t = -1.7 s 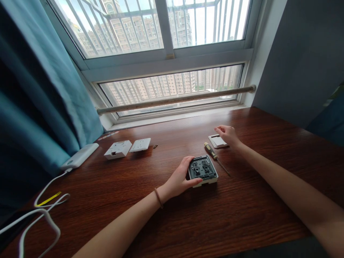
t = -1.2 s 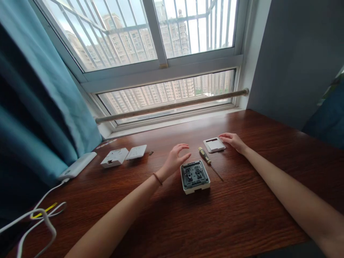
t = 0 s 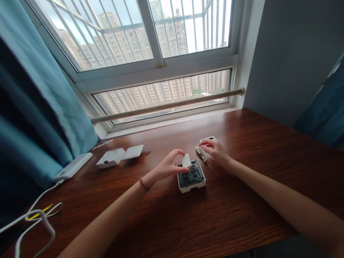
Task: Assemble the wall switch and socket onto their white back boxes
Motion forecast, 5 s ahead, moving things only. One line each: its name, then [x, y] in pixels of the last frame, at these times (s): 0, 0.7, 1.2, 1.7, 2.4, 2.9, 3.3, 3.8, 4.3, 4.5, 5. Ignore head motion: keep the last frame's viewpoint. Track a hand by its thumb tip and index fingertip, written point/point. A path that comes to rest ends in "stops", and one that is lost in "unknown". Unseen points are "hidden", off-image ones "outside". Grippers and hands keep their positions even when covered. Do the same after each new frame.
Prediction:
white switch rocker: [187, 161] [184, 172] stops
white switch rocker: [214, 143] [214, 143] [214, 143] [214, 143] [214, 143] [214, 143] [214, 143] [214, 143] [201, 153] [193, 166] [195, 170]
left hand: [189, 169]/[187, 156] [188, 181]/[185, 164] [186, 177]/[185, 164] [186, 178]/[184, 164] [186, 177]/[185, 167] [188, 181]/[185, 164] [188, 182]/[185, 165] [188, 182]/[185, 166] [188, 182]/[185, 165] [188, 183]/[184, 163] [192, 196]/[194, 170]
right hand: [202, 146]/[200, 146] [187, 170]/[186, 161] [186, 172]/[186, 162] [186, 173]/[185, 163] [186, 172]/[186, 166] [203, 145]/[200, 141] [217, 148]/[213, 138] [215, 148]/[210, 140] [203, 159]/[199, 139] [196, 176]/[188, 150] [194, 183]/[187, 157]

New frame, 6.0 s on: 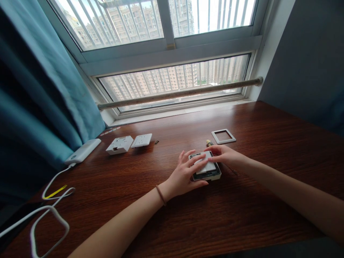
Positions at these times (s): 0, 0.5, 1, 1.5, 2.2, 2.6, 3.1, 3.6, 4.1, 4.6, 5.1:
white switch cover frame: [224, 136] [224, 136] [224, 136] [224, 136] [224, 136] [224, 136] [223, 136] [218, 133] [201, 157] [202, 158] [205, 162]
left hand: [207, 185]/[209, 161] [208, 183]/[209, 163] [208, 182]/[210, 162] [206, 182]/[209, 163] [208, 181]/[209, 165] [207, 183]/[209, 163] [202, 172]/[201, 156] [200, 169]/[193, 148] [199, 170]/[188, 147] [196, 168]/[188, 149] [197, 178]/[194, 153]
right hand: [207, 160]/[204, 152] [207, 160]/[204, 151] [206, 161]/[201, 153] [210, 172]/[202, 153] [211, 176]/[201, 154] [211, 166]/[203, 147] [226, 141]/[226, 138] [220, 141]/[221, 141] [207, 167]/[207, 166] [217, 167]/[207, 140] [221, 175]/[206, 142]

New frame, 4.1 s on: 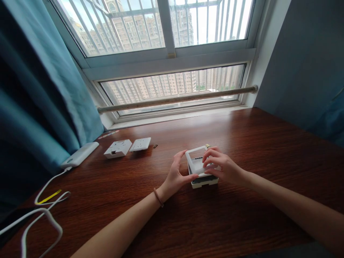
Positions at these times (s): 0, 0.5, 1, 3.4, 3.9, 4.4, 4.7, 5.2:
switch mechanism on white back box: [204, 176] [204, 176] [204, 176] [204, 176] [204, 176] [204, 173] [200, 170] [199, 175]
white switch rocker: [198, 166] [198, 166] [198, 166] [198, 166] [198, 166] [199, 167] [194, 167] [193, 175]
white switch rocker: [206, 166] [206, 166] [206, 166] [206, 166] [206, 166] [207, 165] [204, 166] [204, 173]
white switch cover frame: [199, 161] [201, 162] [203, 166] [202, 168] [202, 168] [202, 167] [199, 166] [200, 174]
left hand: [197, 175]/[187, 151] [195, 172]/[187, 153] [195, 182]/[192, 157] unknown
right hand: [205, 171]/[205, 170] [215, 172]/[205, 144] [218, 179]/[204, 147] [213, 165]/[205, 145] [209, 154]/[210, 157] [207, 159]/[208, 167] [208, 160]/[204, 157] [207, 160]/[204, 164]

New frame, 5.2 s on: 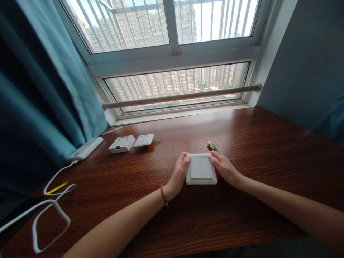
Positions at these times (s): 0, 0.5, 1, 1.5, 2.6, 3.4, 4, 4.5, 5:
switch mechanism on white back box: [202, 170] [202, 173] [201, 173] [198, 169] [208, 143] [261, 127] stops
white switch rocker: [196, 168] [196, 171] [196, 171] [192, 162] [206, 135] [259, 122] stops
white switch rocker: [206, 168] [206, 170] [206, 171] [200, 159] [212, 137] [266, 123] stops
white switch cover frame: [202, 169] [202, 171] [201, 172] [197, 162] [209, 137] [262, 123] stops
left hand: [190, 157]/[192, 159] [191, 157]/[194, 163] [193, 157]/[196, 163] [186, 153]/[191, 156] [187, 154]/[192, 146] [195, 161]/[201, 155] [199, 164]/[203, 158] [170, 144]/[173, 141] [137, 142]/[135, 142]
right hand: [209, 156]/[206, 160] [208, 157]/[209, 163] [207, 157]/[210, 163] [208, 153]/[203, 152] [213, 151]/[225, 129] [257, 131]/[277, 125] [257, 133]/[277, 124] [233, 132]/[243, 122] [213, 154]/[209, 144]

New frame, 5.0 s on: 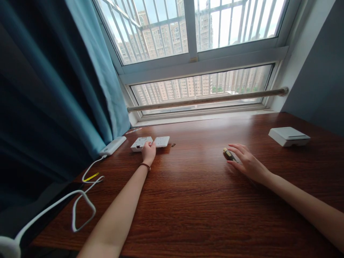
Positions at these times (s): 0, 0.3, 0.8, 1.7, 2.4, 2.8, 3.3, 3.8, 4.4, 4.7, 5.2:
wall socket module: [161, 142] [161, 143] [195, 146] [215, 172] [214, 167] [214, 167] [214, 167] [215, 171] [226, 159] [231, 154] [232, 153]
white socket cover frame: [161, 142] [161, 143] [196, 146] [215, 172] [226, 147] [249, 144] [249, 145] stops
white back box: [140, 144] [140, 144] [140, 144] [140, 144] [140, 144] [140, 144] [140, 144] [140, 144] [140, 144] [144, 142] [151, 133]
left hand: [155, 143]/[153, 142] [156, 145]/[155, 141] [190, 151]/[190, 145] [213, 171]/[210, 165] [208, 165]/[206, 164] [208, 164]/[205, 163] [207, 164]/[205, 164] [210, 167]/[207, 167] [188, 145]/[187, 147] [151, 144]/[136, 139] [150, 133]/[154, 134]
right hand: [229, 161]/[226, 150] [229, 162]/[225, 150] [225, 170]/[224, 150] [224, 188]/[219, 158] [230, 162]/[236, 143] [245, 150]/[258, 139] [244, 151]/[259, 140] [220, 183]/[218, 153] [230, 166]/[224, 151] [243, 149]/[224, 152] [241, 151]/[227, 153]

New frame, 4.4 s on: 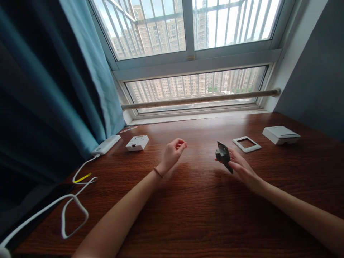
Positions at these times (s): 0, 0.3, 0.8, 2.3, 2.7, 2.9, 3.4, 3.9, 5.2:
wall socket module: [224, 156] [229, 152] [230, 151] [231, 150] [229, 150] [228, 151] [227, 152] [225, 152] [214, 164]
white back box: [137, 143] [140, 141] [147, 131] [206, 159] [211, 166] [212, 167] [213, 170] [214, 179] [214, 179]
left hand: [185, 144]/[185, 146] [147, 143]/[132, 138] [147, 131]/[151, 132] [202, 171]/[197, 145] [210, 188]/[202, 149] [211, 190]/[203, 150] [212, 194]/[205, 152] [212, 190]/[204, 151] [211, 182]/[204, 154]
right hand: [227, 163]/[221, 149] [240, 147]/[221, 150] [238, 149]/[224, 151] [236, 148]/[227, 150] [234, 148]/[227, 152] [233, 149]/[226, 152] [231, 151]/[223, 153] [225, 165]/[223, 145] [223, 180]/[222, 147]

